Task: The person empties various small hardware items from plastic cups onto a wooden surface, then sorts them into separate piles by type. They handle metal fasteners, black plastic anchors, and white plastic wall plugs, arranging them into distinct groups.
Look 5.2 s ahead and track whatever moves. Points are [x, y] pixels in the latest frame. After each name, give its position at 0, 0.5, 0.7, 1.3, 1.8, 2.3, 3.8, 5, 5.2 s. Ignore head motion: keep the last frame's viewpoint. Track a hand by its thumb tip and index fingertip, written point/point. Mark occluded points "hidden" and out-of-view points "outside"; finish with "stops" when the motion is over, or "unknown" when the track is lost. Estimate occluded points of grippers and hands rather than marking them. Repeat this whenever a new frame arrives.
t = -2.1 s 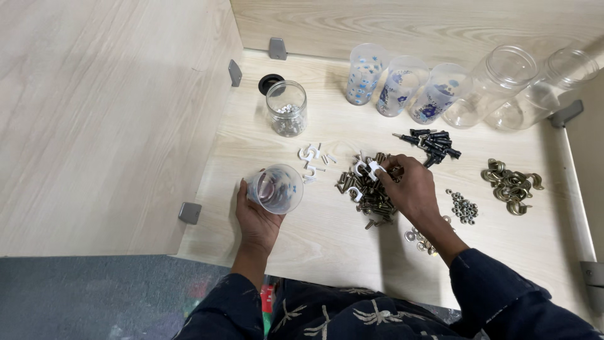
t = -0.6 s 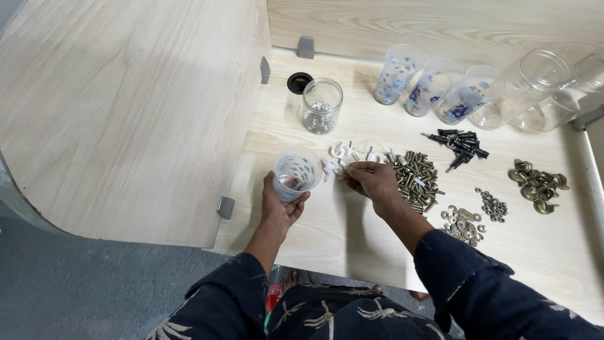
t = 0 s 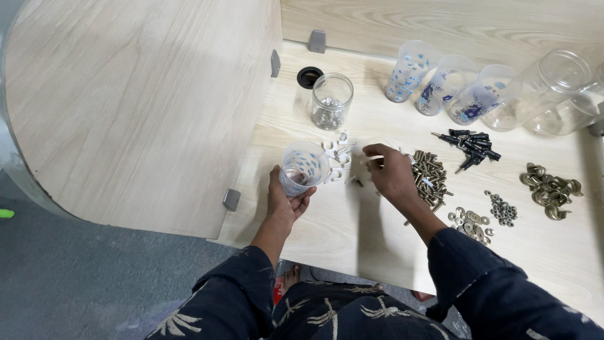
translucent cup with light blue flowers: [303, 169] [302, 167] [300, 167] [302, 166] [300, 166] [298, 166] [302, 166] [309, 184] [329, 184]
left hand: [274, 165]/[304, 177] [274, 164]/[303, 176] [272, 164]/[302, 175] [273, 163]/[302, 175] [274, 164]/[303, 175] [272, 162]/[302, 174] [273, 164]/[302, 177] [275, 168]/[297, 172] [300, 164]/[311, 163]
right hand: [371, 164]/[366, 152] [360, 194]/[363, 188] [386, 184]/[391, 179] [407, 159]/[416, 159] [372, 169]/[372, 166] [424, 184]/[428, 178] [361, 149]/[360, 152] [359, 186]/[345, 193] [375, 178]/[351, 191]

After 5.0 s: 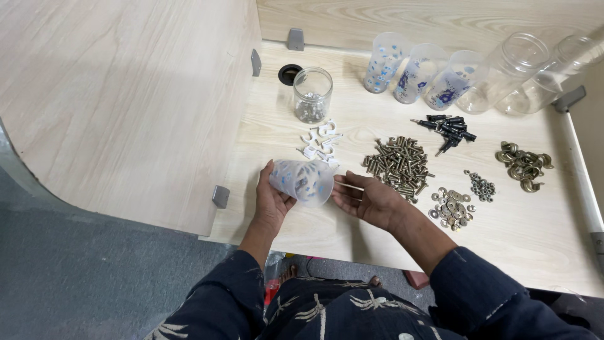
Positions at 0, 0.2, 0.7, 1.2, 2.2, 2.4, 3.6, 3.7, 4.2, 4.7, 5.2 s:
translucent cup with light blue flowers: [302, 181] [321, 179] [395, 165] [377, 92] [349, 55] stops
small clear plastic jar: [312, 95] [312, 95] [312, 95] [312, 95] [312, 95] [312, 95] [383, 125] [386, 129] [380, 149] [356, 146] [321, 163]
handful of small white clips: hidden hidden hidden hidden hidden hidden hidden hidden hidden [404, 160] [406, 177]
bunch of small white clips mixed with bolts: [311, 107] [311, 107] [311, 107] [311, 107] [311, 107] [311, 107] [369, 129] [367, 134] [376, 155] [355, 154] [321, 166]
left hand: [269, 163]/[290, 167] [292, 156]/[302, 156] [370, 158]/[367, 158] [320, 112]/[325, 117] [288, 82]/[293, 88] [309, 103]/[290, 91] [377, 125]/[350, 98] [356, 109]/[359, 124] [389, 124]/[368, 118] [328, 131]/[343, 139] [292, 158]/[329, 162]
right hand: [349, 174]/[337, 183] [364, 165]/[343, 179] [410, 169]/[437, 147] [371, 103]/[400, 60] [415, 81]/[470, 62] [412, 82]/[474, 62] [420, 117]/[414, 105] [424, 117]/[417, 104] [420, 154]/[400, 149] [421, 151]/[402, 144] [418, 165]/[393, 159]

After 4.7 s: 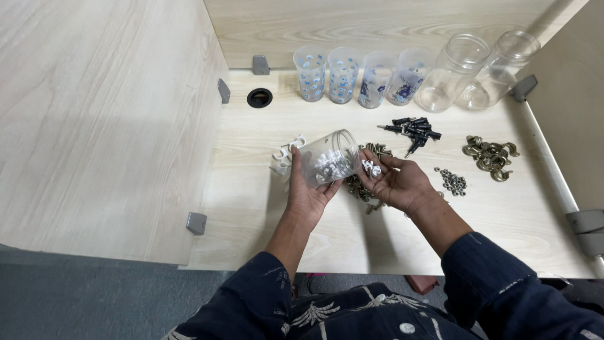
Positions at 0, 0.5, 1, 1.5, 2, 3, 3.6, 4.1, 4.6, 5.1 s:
small clear plastic jar: [329, 159] [298, 178] [290, 187] [299, 187] [300, 187] [288, 188] [272, 184] [270, 186] [257, 191] [263, 189]
handful of small white clips: [371, 168] [374, 184] [369, 206] [360, 197] [360, 199] [357, 201] [357, 201] [357, 201] [357, 201] [349, 197]
bunch of small white clips mixed with bolts: [331, 165] [301, 181] [290, 189] [298, 190] [299, 191] [287, 190] [272, 187] [270, 188] [259, 193] [263, 191]
left hand: [292, 151]/[312, 154] [263, 180]/[302, 178] [254, 190]/[294, 187] [259, 189]/[296, 188] [259, 189]/[296, 187] [249, 192]/[282, 188] [234, 193]/[270, 185] [233, 195]/[265, 189] [222, 203]/[258, 192] [226, 199]/[256, 190]
right hand: [386, 158]/[367, 153] [384, 172]/[360, 169] [372, 189]/[356, 195] [353, 207]/[352, 195] [357, 209]/[356, 195] [363, 219]/[372, 209] [361, 229]/[362, 217] [364, 211]/[367, 203] [356, 217]/[358, 211] [351, 202]/[349, 191]

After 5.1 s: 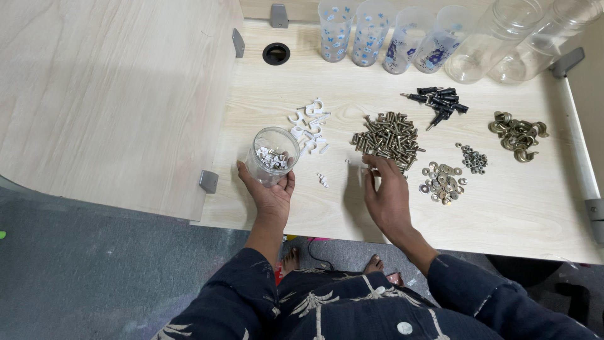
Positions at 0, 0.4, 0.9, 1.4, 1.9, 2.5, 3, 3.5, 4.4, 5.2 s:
small clear plastic jar: [273, 156] [277, 155] [277, 156] [276, 156] [276, 156] [277, 158] [278, 165] [345, 162] [339, 156] [337, 161]
handful of small white clips: [364, 169] [332, 178] [332, 177] [332, 177] [329, 178] [324, 179] stops
bunch of small white clips mixed with bolts: [272, 159] [276, 158] [276, 159] [275, 159] [277, 159] [277, 161] [278, 165] [339, 162] [350, 170] [349, 174]
left hand: [236, 163]/[267, 157] [238, 162]/[272, 154] [238, 163]/[269, 157] [237, 163]/[268, 156] [238, 164]/[270, 156] [236, 166]/[271, 156] [240, 161]/[275, 151] [325, 142]/[322, 129] [331, 141]/[310, 126] [339, 153]/[325, 125]
right hand: [367, 174]/[365, 163] [344, 190]/[336, 170] [371, 181]/[367, 163] [376, 183]/[372, 169] [343, 181]/[337, 163] [353, 187]/[345, 170] [372, 175]/[366, 165] [375, 157]/[351, 152] [378, 167]/[367, 154] [373, 162]/[367, 149]

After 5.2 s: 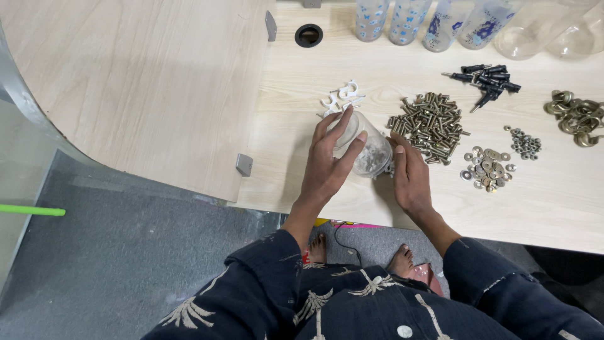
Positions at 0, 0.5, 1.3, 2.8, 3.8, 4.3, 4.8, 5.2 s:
small clear plastic jar: [362, 145] [356, 133] [356, 45] [327, 6] stops
left hand: [364, 136]/[350, 108] [337, 116]/[333, 98] [368, 63]/[337, 19] [376, 183]/[326, 140] [370, 194]/[326, 146] [361, 191]/[322, 148] [360, 191]/[324, 136] [359, 190]/[324, 136]
right hand: [401, 146]/[394, 134] [385, 151]/[385, 134] [398, 53]/[383, 49] [394, 179]/[405, 159] [374, 174]/[386, 172] [384, 180]/[390, 177] [432, 146]/[435, 142] [394, 173]/[392, 158]

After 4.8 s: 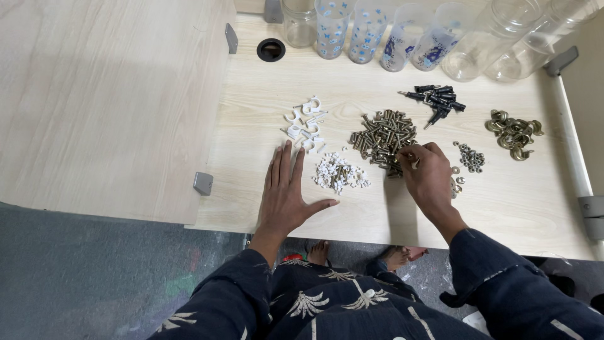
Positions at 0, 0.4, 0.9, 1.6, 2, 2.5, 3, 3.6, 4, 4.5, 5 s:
right hand: [401, 160]/[404, 156] [368, 186]/[365, 172] [344, 177]/[354, 174] [406, 142]/[408, 136] [350, 172]/[353, 163] [361, 159]/[364, 154] [366, 157]/[364, 153] [345, 177]/[345, 169] [366, 159]/[366, 154] [384, 153]/[386, 148] [378, 177]/[373, 167]

